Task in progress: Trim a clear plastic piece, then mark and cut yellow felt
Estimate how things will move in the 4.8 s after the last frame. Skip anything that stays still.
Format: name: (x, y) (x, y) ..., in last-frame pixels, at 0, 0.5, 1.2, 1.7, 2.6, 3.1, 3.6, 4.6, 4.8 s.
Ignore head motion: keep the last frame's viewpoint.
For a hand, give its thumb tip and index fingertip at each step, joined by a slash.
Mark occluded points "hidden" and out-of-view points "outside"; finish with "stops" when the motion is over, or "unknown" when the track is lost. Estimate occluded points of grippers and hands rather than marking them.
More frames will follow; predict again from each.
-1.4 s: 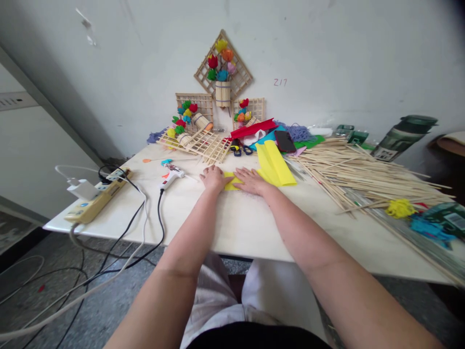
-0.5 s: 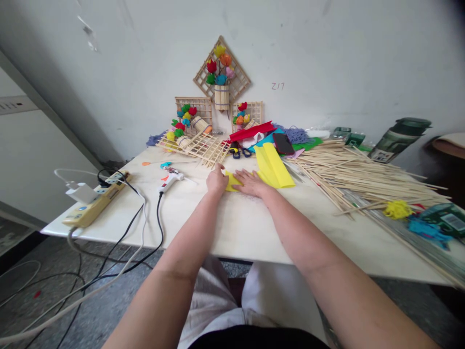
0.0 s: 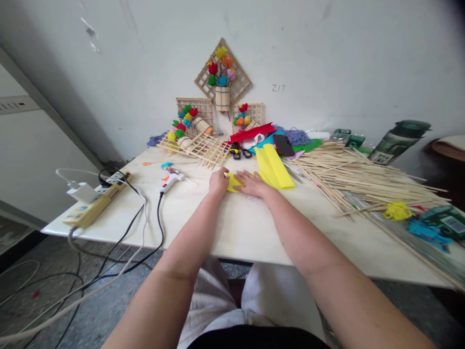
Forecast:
yellow felt strip: (268, 173) (267, 172) (268, 173) (268, 173) (267, 173) (258, 179) (268, 174) (247, 178) (252, 177)
left hand: (227, 178)/(228, 173) (227, 176)/(231, 174) (227, 176)/(229, 173) (226, 180)/(229, 172) (233, 185)/(234, 176) (237, 186)/(235, 177) stops

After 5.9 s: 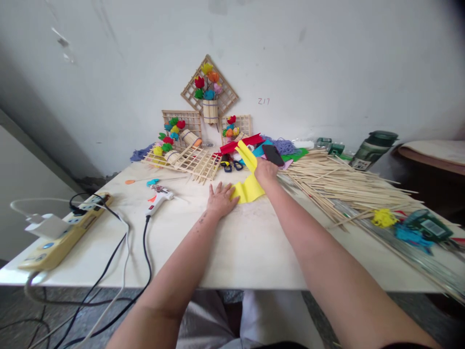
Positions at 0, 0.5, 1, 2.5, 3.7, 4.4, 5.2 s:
yellow felt strip: (251, 182) (252, 186) hidden hidden (250, 184) (250, 183) (262, 186)
right hand: (260, 167)/(257, 164) (270, 169)/(268, 169) (267, 169)/(263, 168) (267, 167)/(264, 167) (255, 187)/(256, 187) (260, 182)/(259, 181) (271, 179)/(271, 178)

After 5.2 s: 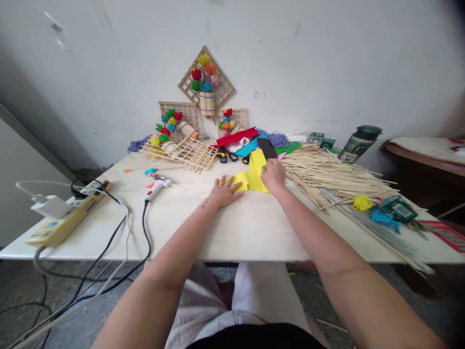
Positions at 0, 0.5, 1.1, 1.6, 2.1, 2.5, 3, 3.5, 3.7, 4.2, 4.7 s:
small green petal template: hidden (236, 171) (230, 174) (226, 177) (224, 183) stops
right hand: (264, 169)/(263, 168) (233, 172)/(234, 172) (231, 174)/(230, 174) (228, 177)/(228, 177) (228, 182)/(227, 182) stops

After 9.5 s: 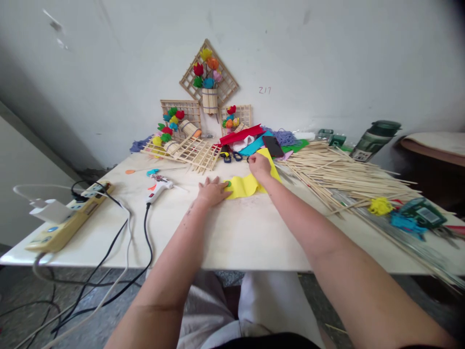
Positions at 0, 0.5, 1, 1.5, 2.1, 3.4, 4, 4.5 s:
yellow felt strip: (253, 183) (262, 178) stops
white marking pen: hidden hidden hidden (247, 161) (247, 166) (236, 165) stops

